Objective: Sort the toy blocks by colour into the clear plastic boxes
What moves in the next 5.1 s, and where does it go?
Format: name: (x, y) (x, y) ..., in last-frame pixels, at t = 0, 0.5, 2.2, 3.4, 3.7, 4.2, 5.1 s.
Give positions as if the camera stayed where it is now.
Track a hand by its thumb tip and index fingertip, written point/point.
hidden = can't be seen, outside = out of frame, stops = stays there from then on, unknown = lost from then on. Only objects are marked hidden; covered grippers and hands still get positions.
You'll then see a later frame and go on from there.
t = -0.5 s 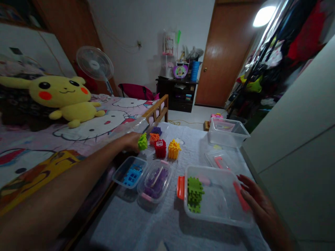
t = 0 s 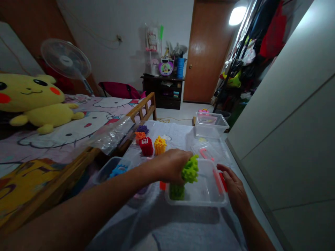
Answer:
stack of lime green blocks: (191, 169) (207, 181) (198, 189) (198, 189) (198, 189) (198, 189) hidden
clear box with orange latches: (198, 187) (198, 187) (198, 187) (198, 187) (198, 187) (198, 187) (194, 194)
clear lid with orange handle: (207, 153) (207, 153) (209, 153) (195, 179) (194, 181) stops
left hand: (183, 181)/(188, 168) (196, 193)/(200, 179) (175, 200)/(179, 183) (168, 189)/(170, 176) (167, 192)/(170, 181) (167, 195)/(165, 181) (168, 193)/(166, 175)
right hand: (223, 171)/(217, 167) (227, 175)/(223, 174) (221, 161)/(223, 160) (215, 212)/(204, 193) (216, 213)/(206, 197) (219, 213)/(209, 196) (221, 192)/(222, 178)

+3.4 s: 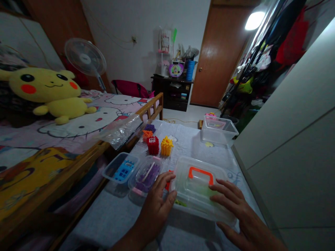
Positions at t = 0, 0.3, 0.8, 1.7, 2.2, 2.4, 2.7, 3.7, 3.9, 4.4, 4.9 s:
clear box with orange latches: (202, 197) (202, 197) (202, 197) (200, 198) (200, 197) (201, 197) (202, 188) (192, 142) stops
clear lid with orange handle: (200, 183) (200, 186) (200, 188) (200, 187) (200, 186) (200, 186) (202, 178) (193, 134) stops
large clear plastic box: (218, 130) (218, 130) (218, 130) (218, 130) (218, 130) (218, 130) (218, 130) (218, 130) (218, 130) (220, 128) (226, 130)
left hand: (174, 190)/(176, 177) (173, 193)/(176, 183) (173, 196)/(170, 182) (173, 194)/(172, 176) (173, 198)/(176, 181) (174, 198)/(174, 179) (176, 193)/(171, 173) (185, 195)/(192, 186) (185, 195)/(192, 188) stops
right hand: (221, 220)/(210, 199) (221, 221)/(212, 203) (225, 222)/(216, 203) (228, 200)/(229, 185) (226, 199)/(224, 183) (227, 198)/(227, 184) (226, 185)/(222, 177) (207, 137)/(205, 138) (217, 135)/(215, 136) (222, 136)/(223, 130) (225, 136)/(226, 134)

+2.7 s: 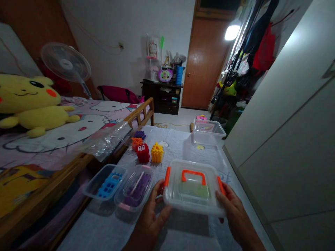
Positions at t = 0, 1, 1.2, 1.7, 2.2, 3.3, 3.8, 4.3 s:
clear box with orange latches: (193, 194) (183, 147) stops
clear lid with orange handle: (193, 183) (184, 138) stops
left hand: (167, 203)/(162, 182) (178, 203)/(185, 193) (177, 203)/(184, 194) (176, 202)/(184, 197) (177, 201)/(184, 197) (185, 179)/(190, 171) (184, 184)/(188, 180) (185, 179)/(188, 175)
right hand: (216, 188)/(213, 180) (197, 140)/(196, 141) (207, 138)/(205, 139) (211, 138)/(212, 132) (214, 137)/(215, 136) (213, 139)/(215, 137) stops

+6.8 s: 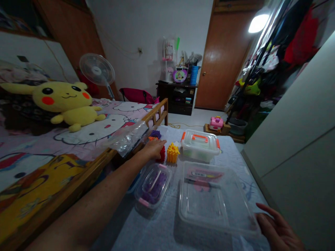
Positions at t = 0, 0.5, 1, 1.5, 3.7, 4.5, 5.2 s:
red block stack with white window: (161, 151) (161, 150) (188, 162) (220, 197) (216, 194) stops
left hand: (158, 158)/(166, 143) (158, 157)/(165, 145) (186, 171)/(195, 155) (218, 204)/(219, 191) (158, 161)/(163, 152) (163, 161)/(164, 157) (163, 161)/(163, 159)

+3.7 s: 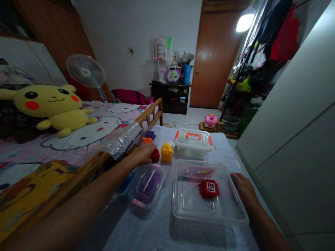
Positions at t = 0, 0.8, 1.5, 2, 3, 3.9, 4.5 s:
plain red block stack: (154, 155) (158, 157) hidden hidden (156, 146) (176, 170) (191, 189)
left hand: (152, 161)/(157, 152) (158, 160)/(158, 157) (158, 161)/(157, 159) (158, 160)/(159, 159) (152, 150)/(159, 145) unknown

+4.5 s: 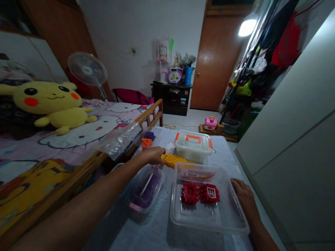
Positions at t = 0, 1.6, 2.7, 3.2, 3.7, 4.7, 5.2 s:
stack of yellow blocks: (175, 162) (188, 160) (184, 155) (179, 160) (175, 158) (167, 155) hidden
left hand: (161, 162)/(164, 155) (186, 172)/(189, 171) (184, 170)/(187, 169) (181, 168)/(187, 164) unknown
right hand: (231, 187)/(227, 182) (232, 188)/(227, 182) (232, 186)/(230, 181) (213, 206)/(202, 205) (182, 211)/(184, 223) (235, 226)/(216, 201) (243, 190)/(229, 174)

